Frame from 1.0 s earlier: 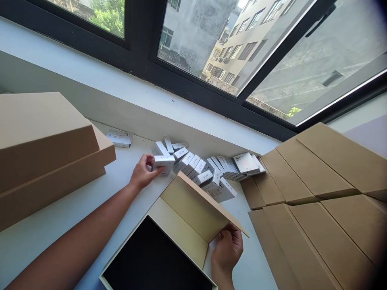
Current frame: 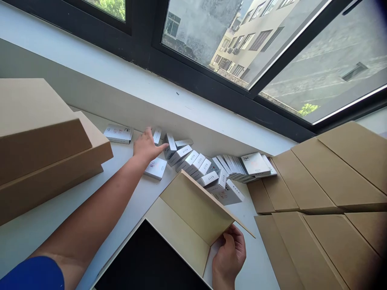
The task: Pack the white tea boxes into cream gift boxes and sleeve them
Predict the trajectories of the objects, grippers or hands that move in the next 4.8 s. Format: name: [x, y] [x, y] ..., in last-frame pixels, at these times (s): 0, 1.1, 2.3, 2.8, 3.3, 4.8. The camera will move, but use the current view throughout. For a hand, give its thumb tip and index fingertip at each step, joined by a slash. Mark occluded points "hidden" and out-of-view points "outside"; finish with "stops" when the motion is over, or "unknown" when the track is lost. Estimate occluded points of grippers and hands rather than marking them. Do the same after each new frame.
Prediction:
cream gift box with kraft lid: [169, 244] [170, 251] [181, 256] [181, 256] [183, 255] [147, 275]
pair of white tea boxes: [156, 168] [158, 167] outside outside outside outside
pair of white tea boxes with blue backs: [227, 190] [227, 190] [227, 190] [227, 190] [227, 190] [224, 177]
left hand: [166, 145]/[153, 129] [152, 183]/[157, 159] outside/[175, 274] outside/[187, 266] outside/[192, 275] outside/[151, 261]
right hand: [226, 232]/[228, 225] [225, 230]/[226, 224] [222, 230]/[226, 221] [225, 233]/[224, 226] [232, 238]/[228, 220] [216, 174]/[224, 172]

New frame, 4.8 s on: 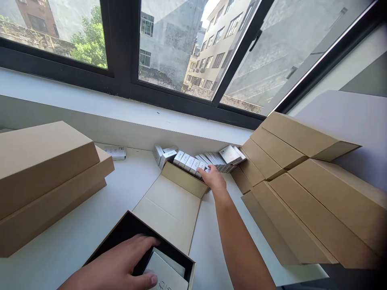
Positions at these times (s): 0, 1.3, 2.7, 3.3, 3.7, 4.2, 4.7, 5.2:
pair of white tea boxes: [166, 272] outside stops
pair of white tea boxes with blue backs: [207, 170] [197, 197] [121, 255] [133, 253] [139, 259] [106, 248] stops
left hand: [153, 278]/[159, 243] [153, 229]/[141, 190] [124, 244]/[129, 217] [137, 246]/[146, 222] [150, 257]/[142, 258] [147, 251]/[146, 249] [146, 247]/[150, 255] [150, 245]/[153, 252]
right hand: [199, 169]/[207, 166] [205, 201]/[207, 189] [131, 251]/[138, 225] [218, 200]/[211, 194] [214, 199]/[215, 196] [207, 200]/[209, 198] [203, 200]/[205, 198] [205, 200]/[210, 196]

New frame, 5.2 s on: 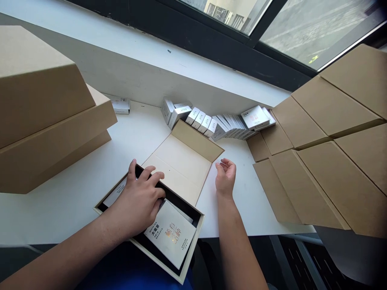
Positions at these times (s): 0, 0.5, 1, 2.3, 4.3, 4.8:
cream gift box with kraft lid: [167, 200] [167, 200] [168, 203] [158, 209] outside outside
left hand: [160, 197]/[162, 202] [160, 199]/[163, 210] [158, 199]/[159, 204] [126, 223]/[124, 175] [181, 150]/[170, 134] [180, 152]/[172, 138]
right hand: [218, 162]/[222, 160] [212, 163]/[217, 159] [218, 161]/[223, 163] [176, 232]/[211, 194] unknown

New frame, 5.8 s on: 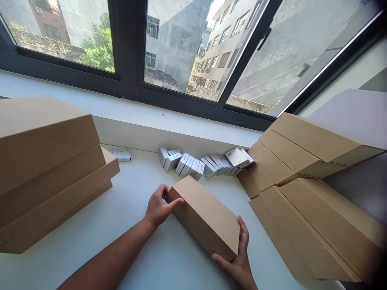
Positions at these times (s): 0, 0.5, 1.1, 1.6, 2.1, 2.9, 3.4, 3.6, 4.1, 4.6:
cream gift box with kraft lid: [204, 216] [203, 217] [208, 222] [205, 222] [212, 235] [198, 240] [210, 244] [217, 254] [208, 250] [210, 253]
white tea box: [173, 161] [173, 161] [173, 161] [173, 161] [173, 161] [173, 161] [173, 161] [173, 161] [174, 158] [165, 165]
left hand: [181, 199]/[167, 197] [174, 195]/[164, 203] [171, 214]/[190, 203] [180, 203]/[180, 189] [190, 197]/[192, 194] [179, 196]/[171, 197] [196, 192]/[191, 179] [214, 216]/[211, 174] [173, 163]/[168, 150] [164, 155]/[162, 151]
right hand: [215, 247]/[240, 218] [221, 240]/[238, 218] [238, 227]/[242, 215] [237, 227]/[241, 216] unknown

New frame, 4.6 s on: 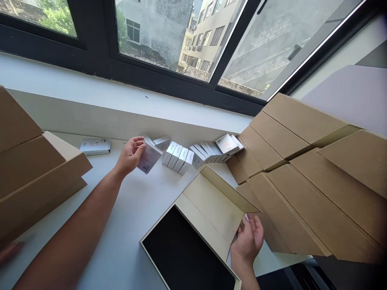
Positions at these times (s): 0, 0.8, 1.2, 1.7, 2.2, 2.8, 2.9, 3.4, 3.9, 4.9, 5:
white tea box: [148, 157] [127, 177] [123, 171] [107, 172] [121, 191] [133, 191] [138, 179] [139, 186] [136, 178] [126, 169] [122, 167]
white tea box: [169, 153] [167, 155] [154, 160] [146, 176] [135, 189] [134, 174] [140, 167] [140, 172] [134, 167] [119, 158] [115, 156]
pair of white tea boxes with blue backs: [158, 143] [158, 143] [158, 143] [158, 143] [158, 143] [158, 143] [158, 143] [158, 143] [149, 147] [146, 150] [143, 149]
left hand: [145, 145]/[145, 140] [127, 189]/[123, 169] [124, 182]/[114, 159] [93, 167]/[109, 162] [119, 174]/[126, 176] [118, 170]/[126, 167] [115, 169]/[125, 165] [139, 195]/[138, 175] [137, 185]/[132, 169] [127, 169]/[118, 161] [123, 166]/[114, 160]
right hand: [244, 216]/[251, 215] [161, 154]/[167, 143] [161, 165]/[154, 142] [155, 183]/[150, 152] [137, 196]/[126, 166] [129, 193]/[135, 175] [135, 187]/[139, 170] [133, 164]/[138, 153] [151, 158]/[153, 147] [150, 156]/[142, 149] [150, 156]/[137, 143]

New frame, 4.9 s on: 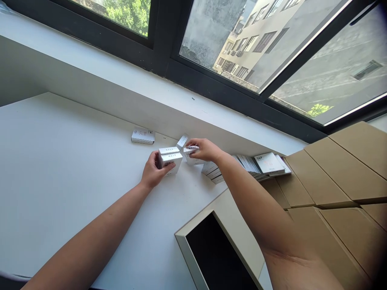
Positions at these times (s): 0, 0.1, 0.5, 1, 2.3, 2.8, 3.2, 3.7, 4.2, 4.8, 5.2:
white tea box: [172, 162] [169, 160] [164, 157] [159, 162] [159, 162] [163, 162] [151, 155] [150, 152] [162, 165] [171, 192] [235, 230]
white tea box: [169, 151] [166, 149] [161, 146] [141, 151] [141, 151] [141, 151] [141, 150] [151, 160] [165, 170] [170, 201] [238, 238]
pair of white tea boxes with blue backs: [189, 149] [186, 147] [181, 146] [203, 165] [242, 206] [230, 279] [233, 288] outside outside stops
left hand: [175, 163]/[165, 153] [172, 159]/[162, 152] [168, 156]/[157, 149] [182, 177]/[161, 147] [195, 198]/[195, 186] [174, 173]/[163, 156] [160, 164]/[149, 150] [162, 152]/[140, 142] [173, 160]/[161, 152] [177, 200]/[177, 172] [211, 231]/[244, 207]
right hand: [193, 156]/[186, 147] [191, 155]/[181, 140] [187, 149]/[178, 139] [197, 162]/[190, 151] [224, 203]/[232, 174] outside/[222, 258] outside/[227, 276] [247, 282]/[237, 258] outside [303, 270]/[298, 276] [286, 255]/[278, 261]

